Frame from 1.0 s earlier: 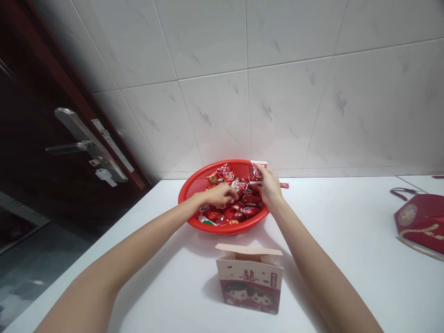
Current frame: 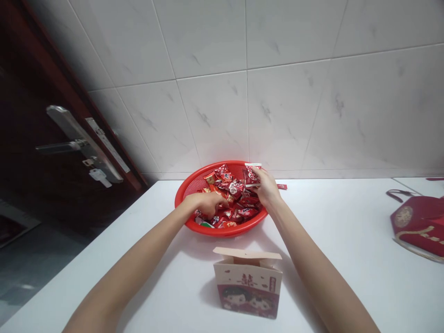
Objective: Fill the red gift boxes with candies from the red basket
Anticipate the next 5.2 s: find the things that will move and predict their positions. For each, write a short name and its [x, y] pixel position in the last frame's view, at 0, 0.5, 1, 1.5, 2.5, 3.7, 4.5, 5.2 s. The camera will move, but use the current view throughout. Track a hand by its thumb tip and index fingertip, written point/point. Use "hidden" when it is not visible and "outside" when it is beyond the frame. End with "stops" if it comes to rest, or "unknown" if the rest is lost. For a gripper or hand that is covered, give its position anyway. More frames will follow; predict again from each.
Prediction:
gift box with cartoon couple: [248, 285] [248, 285] [248, 285] [248, 285] [248, 285] [256, 288] [263, 302] [262, 300]
bunch of red wrapped candies: [252, 177] [247, 179] [245, 178] [245, 179] [240, 186] [287, 274] outside outside
left hand: [210, 215]/[229, 210] [244, 176]/[239, 162] [244, 175]/[243, 174] [221, 189]/[220, 189] [223, 181]/[220, 175] [250, 301]/[253, 251] outside/[259, 284] outside/[258, 282]
right hand: [249, 166]/[251, 170] [243, 169]/[244, 172] [239, 168]/[243, 171] [239, 176]/[243, 172] [242, 185]/[242, 172] [292, 302]/[274, 258] outside outside

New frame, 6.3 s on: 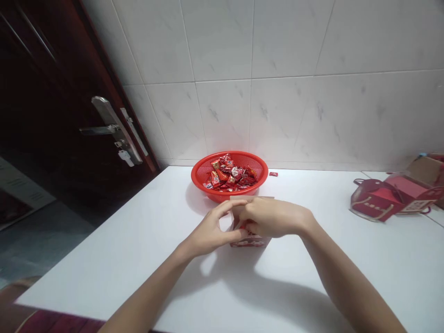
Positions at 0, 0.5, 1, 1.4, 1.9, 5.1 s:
gift box with cartoon couple: [250, 228] [249, 228] [247, 223] [250, 221] [251, 226] [404, 218]
left hand: [247, 234]/[251, 201] [245, 231]/[248, 203] [241, 212]/[242, 197] [241, 203]/[247, 196] [239, 208]/[240, 196] unknown

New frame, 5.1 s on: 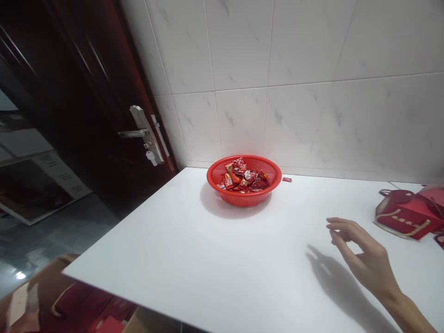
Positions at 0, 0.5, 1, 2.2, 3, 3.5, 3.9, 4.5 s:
red gift box with oval window: hidden hidden [151, 218] [250, 232] [249, 228] stops
bunch of red and orange wrapped candies: hidden hidden hidden hidden hidden [279, 161] [275, 160] [268, 158]
right hand: [333, 234]/[327, 232] [323, 237]/[319, 238] [316, 238]/[313, 241] [261, 241]/[261, 230] [281, 208]/[279, 210] [272, 160]/[273, 160] [267, 156]/[270, 159] [259, 156]/[263, 155]

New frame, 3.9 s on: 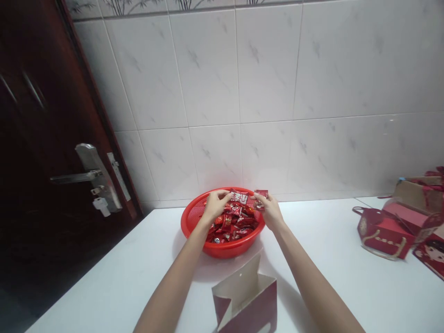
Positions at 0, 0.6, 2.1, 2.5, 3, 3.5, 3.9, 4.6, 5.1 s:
bunch of red and orange wrapped candies: [261, 196] [254, 196] [255, 197] [253, 198] [249, 200] [252, 202] [253, 202] stops
left hand: [236, 192]/[234, 197] [242, 200]/[242, 195] [239, 210]/[241, 213] [235, 197]/[235, 194] [237, 196]/[233, 194] [229, 206]/[232, 201] [237, 236]/[247, 235] [242, 239]/[249, 230] [241, 231]/[241, 232]
right hand: [252, 193]/[256, 195] [245, 196]/[249, 193] [253, 193]/[255, 193] [249, 196]/[251, 195] [245, 199]/[246, 197] [244, 201]/[246, 201] [247, 198]/[248, 198] [250, 195]/[252, 196] [251, 194]/[252, 195]

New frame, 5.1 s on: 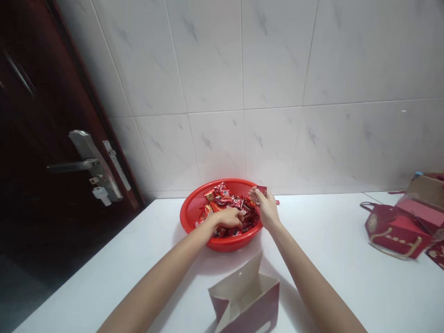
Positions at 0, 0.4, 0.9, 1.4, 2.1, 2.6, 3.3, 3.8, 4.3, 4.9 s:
bunch of red and orange wrapped candies: [259, 194] [252, 193] [252, 195] [257, 196] [257, 197] [256, 197] [251, 199] stops
left hand: [242, 225]/[242, 225] [243, 195]/[243, 197] [251, 197]/[252, 186] [226, 199]/[230, 201] [228, 220]/[225, 216] [231, 213]/[231, 212] [235, 194]/[233, 198] unknown
right hand: [254, 188]/[255, 189] [254, 186]/[252, 188] [246, 190]/[245, 187] [250, 189]/[253, 190] [250, 190]/[252, 191] [249, 191]/[251, 192] [245, 192]/[244, 192] [242, 196]/[242, 196] stops

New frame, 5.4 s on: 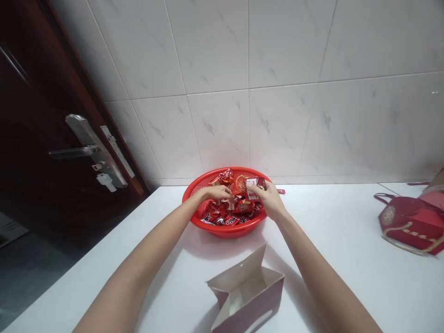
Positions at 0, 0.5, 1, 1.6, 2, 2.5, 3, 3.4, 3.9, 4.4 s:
bunch of red and orange wrapped candies: [250, 187] [251, 187] [256, 184] [256, 183] [254, 187] [254, 186] [254, 186] [259, 184] stops
left hand: [234, 205]/[231, 204] [242, 206]/[237, 202] [244, 198]/[235, 199] [246, 182]/[242, 187] [244, 177]/[241, 186] [216, 209]/[220, 204] [219, 220]/[225, 215] [234, 192]/[227, 194] [234, 191]/[221, 196] [230, 193]/[223, 196]
right hand: [245, 183]/[247, 184] [246, 182]/[246, 183] [252, 177]/[252, 178] [253, 176]/[251, 176] [251, 180]/[248, 180] [251, 178]/[250, 179] [251, 179]/[250, 179] [255, 175]/[256, 177] stops

